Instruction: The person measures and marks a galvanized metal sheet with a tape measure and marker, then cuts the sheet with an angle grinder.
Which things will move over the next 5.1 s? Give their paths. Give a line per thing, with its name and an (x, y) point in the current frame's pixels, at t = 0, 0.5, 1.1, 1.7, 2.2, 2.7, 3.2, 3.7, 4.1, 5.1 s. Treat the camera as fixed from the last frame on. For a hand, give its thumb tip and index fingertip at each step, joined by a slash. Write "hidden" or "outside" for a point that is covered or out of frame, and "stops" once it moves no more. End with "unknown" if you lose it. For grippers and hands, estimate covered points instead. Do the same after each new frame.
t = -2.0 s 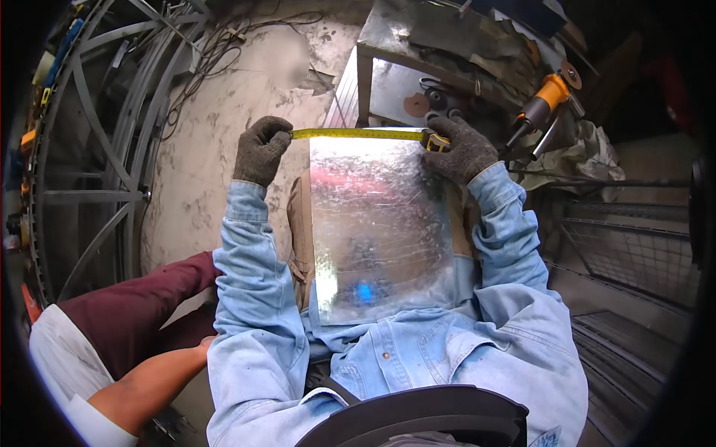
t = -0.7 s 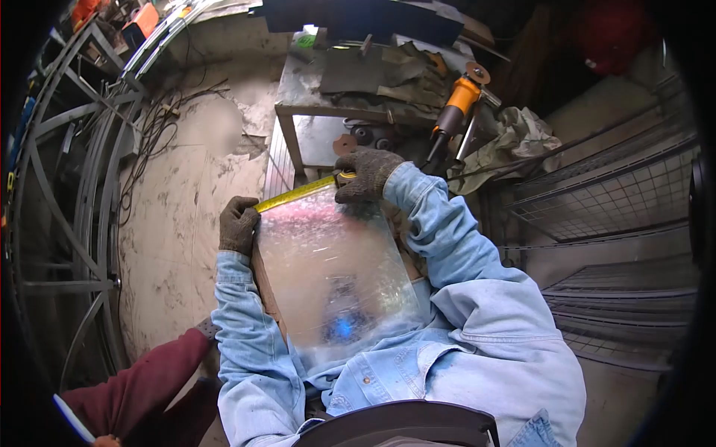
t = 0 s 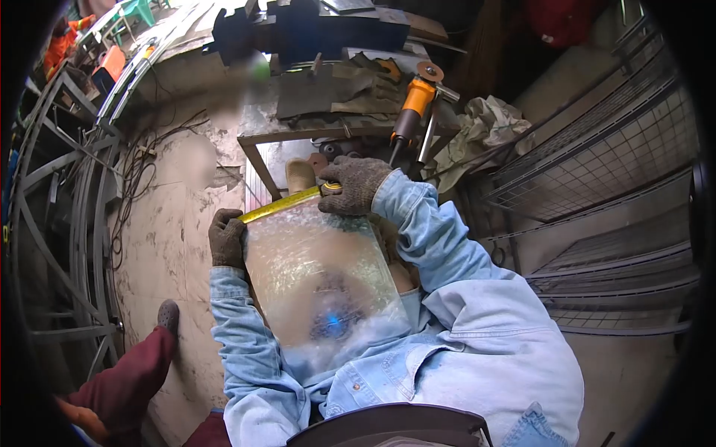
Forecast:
galvanized metal sheet: (321, 279) (333, 267) (330, 268) (331, 270) (334, 271) (373, 276) (362, 285) stops
yellow and black tape measure: (329, 188) (351, 177) (342, 179) (339, 183) (357, 178) (431, 189) (419, 192) (425, 196) (435, 197) (436, 191)
left hand: (240, 221)/(240, 213) (262, 203)/(261, 196) (260, 204)/(259, 195) (263, 204)/(265, 196) (267, 190)/(271, 179) (325, 167)/(329, 157) (299, 181)/(306, 166) (308, 182)/(315, 169) (315, 184)/(321, 168) (318, 180)/(323, 165)
right hand: (327, 207)/(328, 181) (347, 184)/(347, 167) (344, 185)/(343, 171) (341, 187)/(342, 175) (364, 186)/(363, 168) (443, 191)/(437, 167) (432, 192)/(425, 164) (435, 200)/(431, 169) stops

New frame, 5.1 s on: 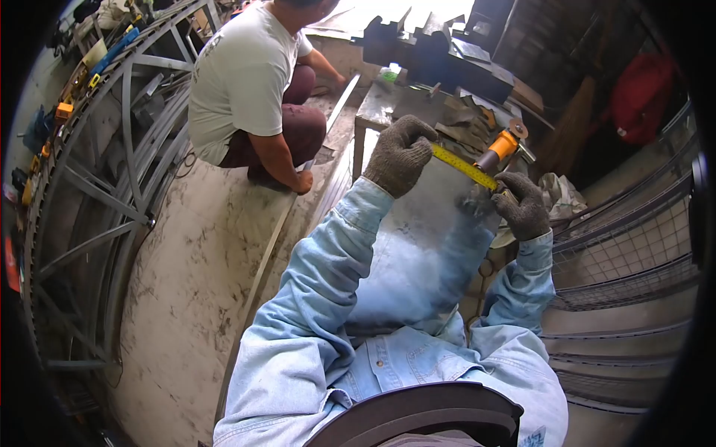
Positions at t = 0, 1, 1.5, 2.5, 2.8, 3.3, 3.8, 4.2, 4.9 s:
galvanized metal sheet: (420, 244) (375, 258) (382, 250) (382, 240) stops
yellow and black tape measure: (497, 187) (401, 182) (409, 186) (415, 178) (413, 179) (420, 175) (423, 173) (417, 171) (422, 168)
left hand: (427, 143)/(433, 137) (333, 182)/(335, 177) (343, 180)/(345, 176) (351, 174)/(353, 170) (350, 175)/(351, 172) (349, 175)/(350, 172) (348, 173)/(348, 168) stops
right hand: (497, 200)/(500, 179) (401, 186)/(406, 178) (411, 186)/(418, 175) (416, 175)/(421, 170) (414, 176)/(420, 172) (417, 176)/(424, 160) (428, 182)/(425, 161) (426, 182)/(420, 160) (430, 154)/(431, 132)

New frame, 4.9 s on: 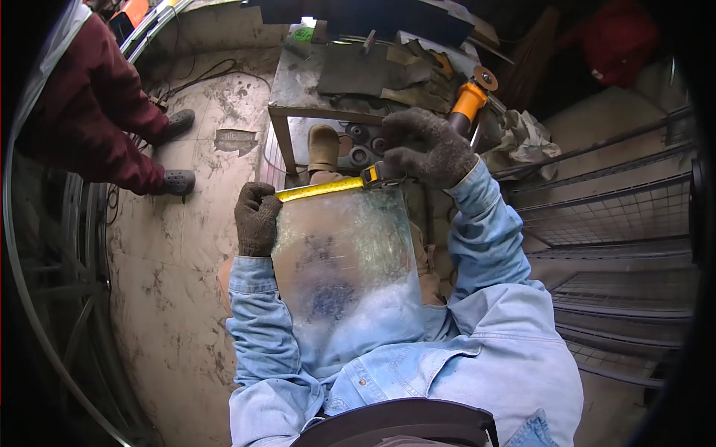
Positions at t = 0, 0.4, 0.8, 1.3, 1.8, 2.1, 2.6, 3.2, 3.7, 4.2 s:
galvanized metal sheet: (345, 270) (345, 270) (346, 263) (348, 274) (325, 280) (324, 283) (343, 273) (345, 266) stops
white marker pen: (368, 41) (368, 41) (368, 48) (319, 62) (295, 146) (288, 174) (364, 73) (403, 185) (400, 182) (398, 182)
left hand: (275, 199)/(271, 190) (276, 199)/(272, 191) (277, 193)/(274, 186) (286, 195)/(285, 184) (282, 196)/(284, 188) (287, 185)/(293, 186) (284, 185)/(286, 194) (273, 181)/(280, 182) (249, 184)/(247, 191) (274, 182)/(275, 179)
right hand: (390, 158)/(385, 122) (358, 59)/(362, 42) (384, 51)/(390, 44) (333, 88)/(323, 81) (282, 161)/(282, 157) (275, 163)/(280, 163) (336, 84)/(336, 76) (381, 190)/(389, 164) stops

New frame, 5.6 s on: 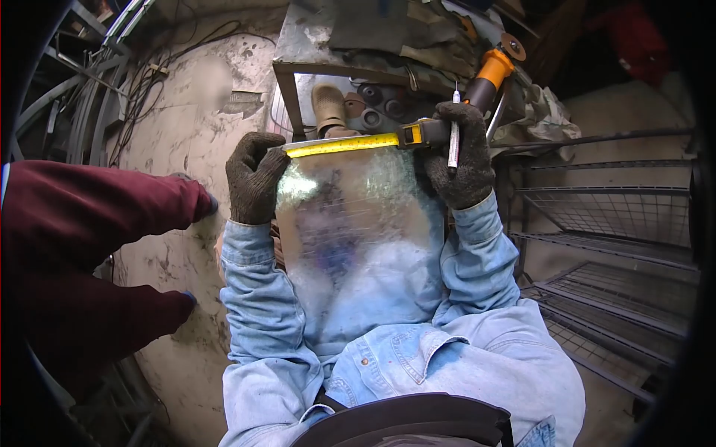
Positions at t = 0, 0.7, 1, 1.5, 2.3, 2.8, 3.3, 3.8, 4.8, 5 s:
galvanized metal sheet: (360, 240) (361, 235) (365, 236) (362, 236) (362, 238) (350, 243) (344, 238) stops
yellow and black tape measure: (421, 134) (425, 132) (424, 134) (425, 136) (425, 134) (436, 132) stops
white marker pen: (454, 134) (459, 133) (457, 135) (461, 138) (467, 145) (396, 157) (388, 152) (388, 155) (390, 165) (388, 166)
right hand: (434, 149)/(444, 113) (438, 151)/(450, 110) (435, 151)/(445, 114) (445, 147)/(450, 112) (452, 157)/(460, 113) (372, 156)/(361, 135) (363, 144)/(360, 125) (363, 151)/(363, 131) (360, 159)/(369, 139) (358, 162)/(367, 141)

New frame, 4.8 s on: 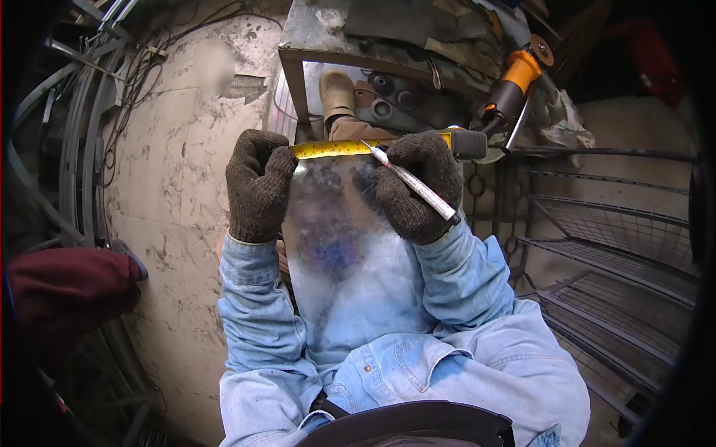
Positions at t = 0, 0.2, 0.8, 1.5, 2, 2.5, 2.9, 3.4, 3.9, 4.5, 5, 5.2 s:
yellow and black tape measure: (464, 144) (462, 145) (455, 144) (439, 144) (443, 142) (444, 142) (446, 140) (457, 140) (461, 141) (453, 141) stops
white marker pen: (415, 184) (413, 184) (411, 188) (466, 154) (465, 153) (466, 155) (466, 153) (473, 231) (413, 192) (409, 198) (405, 205) (406, 206)
right hand: (381, 174)/(393, 152) (377, 176)/(390, 154) (366, 181)/(385, 163) (422, 155)/(459, 118) (426, 144)/(461, 119) (427, 146)/(465, 120) (427, 146)/(465, 117) (427, 207)/(417, 168) (371, 175)/(381, 146) (365, 190)/(370, 161) (363, 194)/(367, 171) (365, 192)/(370, 169)

